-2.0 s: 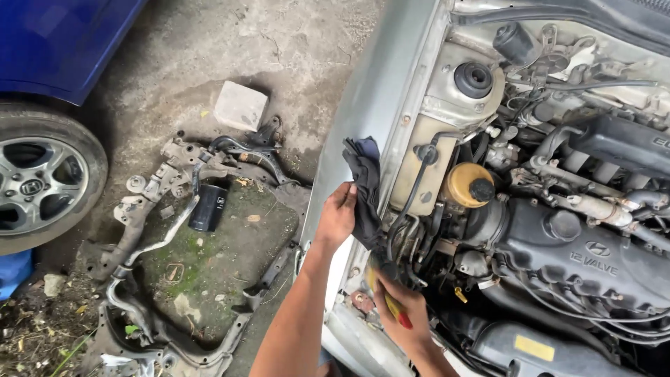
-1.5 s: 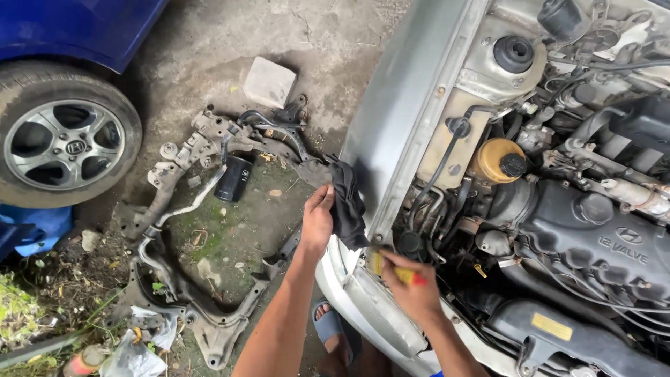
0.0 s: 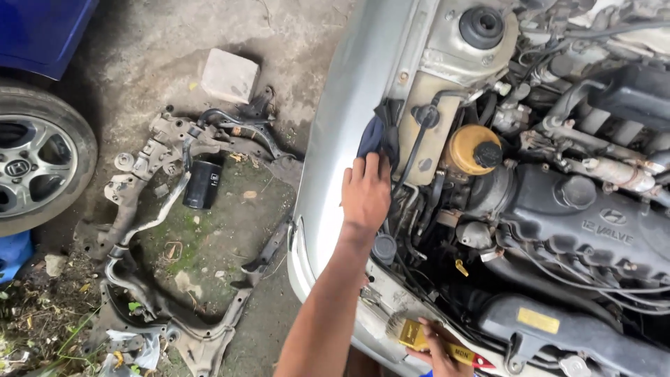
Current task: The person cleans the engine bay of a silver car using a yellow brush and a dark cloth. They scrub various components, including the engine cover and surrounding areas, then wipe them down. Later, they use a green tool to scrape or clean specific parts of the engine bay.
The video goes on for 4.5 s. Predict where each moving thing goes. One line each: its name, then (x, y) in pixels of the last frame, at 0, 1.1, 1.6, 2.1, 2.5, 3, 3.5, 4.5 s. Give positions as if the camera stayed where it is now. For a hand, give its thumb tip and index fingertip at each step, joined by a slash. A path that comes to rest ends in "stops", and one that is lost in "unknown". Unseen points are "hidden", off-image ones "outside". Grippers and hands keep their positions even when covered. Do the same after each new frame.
dark cloth: (381, 141) (392, 123) (373, 183) (359, 242) (359, 242) (410, 234) (401, 228) (399, 235)
yellow brush with red tip: (434, 342) (444, 340) (442, 313) (456, 269) (424, 263) (443, 304) (435, 303) (422, 287)
left hand: (380, 171)/(381, 154) (389, 162)/(390, 145) (379, 218)/(375, 203) (353, 272)/(358, 252) (357, 271)/(359, 252) (411, 262)/(408, 244) (410, 249)/(400, 226) (410, 259)/(402, 234)
right hand: (425, 329)/(420, 322) (431, 326)/(427, 313) (435, 300)/(432, 288) (439, 260)/(440, 244) (429, 253)/(422, 243) (446, 298)/(448, 283) (431, 290)/(440, 276) (425, 280)/(432, 266)

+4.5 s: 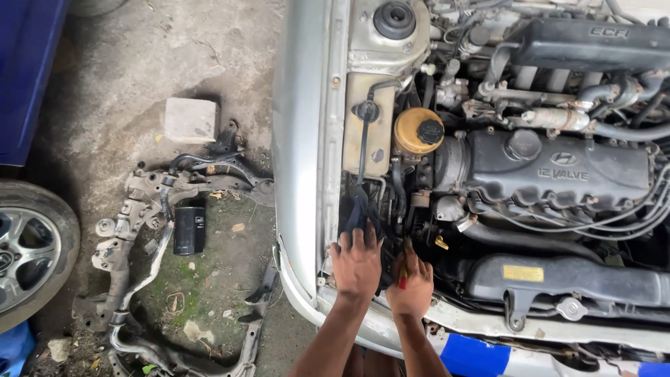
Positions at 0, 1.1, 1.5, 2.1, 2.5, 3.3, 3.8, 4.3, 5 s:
dark cloth: (366, 225) (363, 234) (368, 248) (451, 251) (455, 258) (456, 257) (456, 256) (457, 261) (455, 263)
yellow brush with red tip: (402, 268) (404, 271) (402, 272) (522, 234) (523, 239) (533, 238) (527, 235) (548, 226) (619, 242)
left hand: (382, 245)/(370, 223) (382, 250)/(368, 237) (381, 277)/(371, 257) (450, 257)/(438, 247) (450, 256)/(438, 249) (451, 256)/(440, 253) (452, 256)/(442, 251) (455, 258)/(435, 251) (454, 258)/(431, 250)
right hand: (403, 261)/(406, 246) (400, 263)/(402, 249) (399, 263)/(401, 250) (513, 227)/(516, 219) (520, 229)/(520, 225) (522, 234)/(521, 229) (523, 230)/(533, 238) (545, 217)/(540, 217) (604, 232)/(602, 228)

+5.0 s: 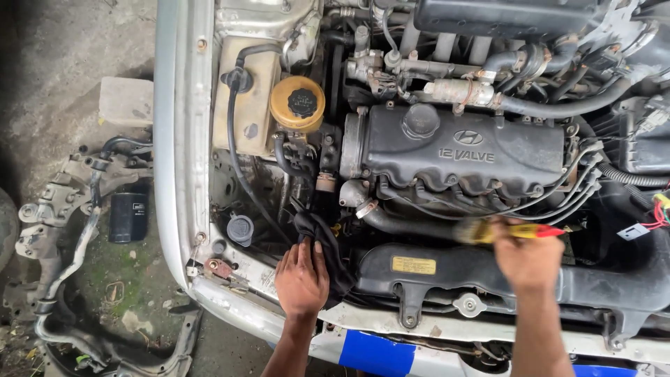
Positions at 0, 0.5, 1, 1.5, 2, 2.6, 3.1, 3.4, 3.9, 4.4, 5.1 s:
dark cloth: (327, 251) (369, 236) (408, 228) (407, 226) (375, 230) (333, 236) (318, 245) (315, 250) (316, 254) (319, 250) (320, 250)
yellow brush with red tip: (505, 230) (499, 235) (561, 241) (537, 229) (471, 229) (409, 207) (374, 194) (352, 194) (370, 199) (387, 194) (356, 184)
left hand: (319, 246)/(307, 237) (365, 244)/(359, 235) (409, 228)/(401, 220) (411, 229)/(402, 223) (358, 231)/(372, 246) (315, 235)/(334, 239) (307, 250)/(307, 239) (307, 252)/(305, 242) (307, 254)/(305, 243) (311, 253)/(309, 243) (312, 252)/(309, 244)
right hand: (491, 219)/(490, 214) (498, 227)/(500, 230) (556, 226)/(551, 225) (516, 227)/(516, 224) (453, 225)/(451, 217) (407, 196)/(402, 189) (367, 185)/(365, 175) (337, 193)/(334, 189) (358, 186)/(359, 187) (387, 184)/(386, 186) (345, 180)/(347, 184)

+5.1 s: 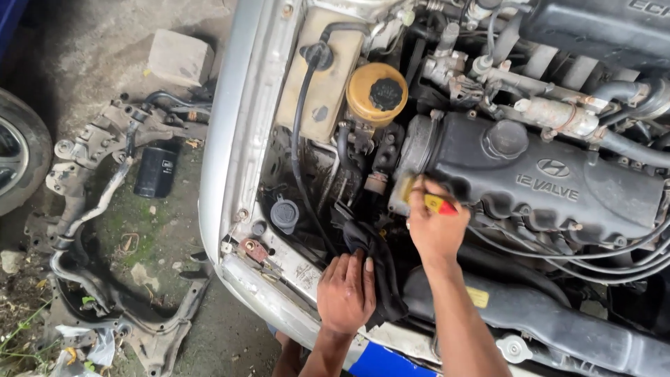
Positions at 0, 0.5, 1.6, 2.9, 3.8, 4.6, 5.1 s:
dark cloth: (377, 264) (377, 263) (440, 206) (499, 260) (445, 249) (384, 265) (371, 256)
yellow brush with red tip: (424, 198) (491, 242) (507, 266) (632, 320) (606, 310) (452, 325) (414, 247)
left hand: (369, 264)/(364, 254) (369, 261)/(365, 250) (428, 234)/(436, 224) (474, 256)/(487, 258) (395, 269)/(428, 264) (375, 277)/(377, 270) (366, 279)/(367, 269)
right hand: (413, 192)/(412, 196) (480, 220)/(483, 208) (507, 249)/(508, 243) (659, 307)/(642, 304) (616, 297)/(610, 287) (447, 301)/(434, 290) (403, 247)/(415, 273)

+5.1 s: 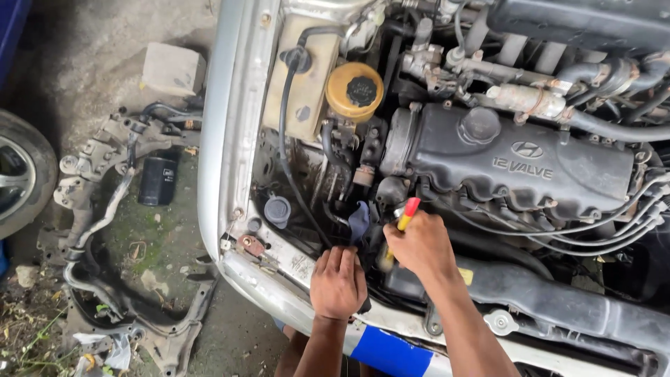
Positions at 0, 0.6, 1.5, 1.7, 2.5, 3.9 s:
dark cloth: (358, 243) (353, 241) (354, 243) (356, 239) (358, 241) (234, 264)
yellow brush with red tip: (398, 232) (388, 239) (498, 288) (425, 298) (519, 307) (295, 292)
left hand: (355, 264)/(356, 255) (350, 267)/(351, 258) (351, 268)/(353, 255) (353, 268)/(354, 254) (354, 268)/(356, 256) (217, 279)/(220, 273)
right hand: (389, 233)/(400, 255) (384, 241)/(398, 265) (477, 269)/(473, 263) (421, 291)/(418, 272) (509, 297)/(506, 285) (285, 291)/(289, 271)

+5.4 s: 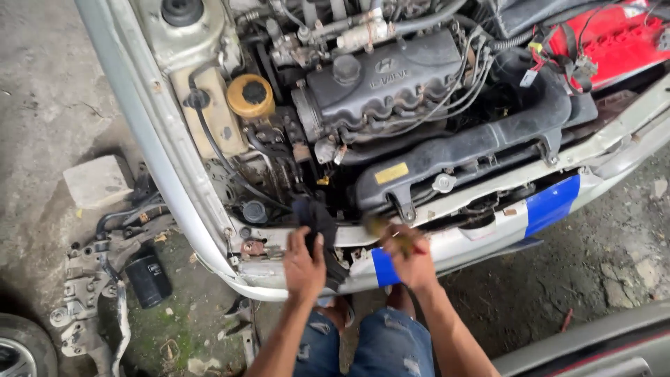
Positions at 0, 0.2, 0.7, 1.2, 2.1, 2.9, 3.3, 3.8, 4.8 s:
dark cloth: (319, 232) (337, 237) (342, 240) (370, 245) (405, 234) (397, 214) (444, 180) (459, 192) (444, 104)
yellow brush with red tip: (395, 237) (420, 224) (454, 215) (488, 207) (479, 194) (516, 183) (546, 166) (552, 164) (539, 100)
left hand: (320, 237)/(309, 229) (340, 248)/(327, 232) (345, 251)/(328, 234) (377, 256)/(358, 241) (412, 246)/(393, 235) (414, 218)/(402, 218) (449, 211)/(450, 194) (463, 203)/(464, 191) (458, 122)/(449, 120)
right hand: (379, 236)/(384, 220) (407, 227)/(400, 215) (439, 214)/(437, 207) (462, 211)/(462, 204) (468, 194)/(470, 184) (508, 179)/(503, 169) (544, 159)/(534, 154) (550, 153)/(540, 153) (534, 93)/(523, 88)

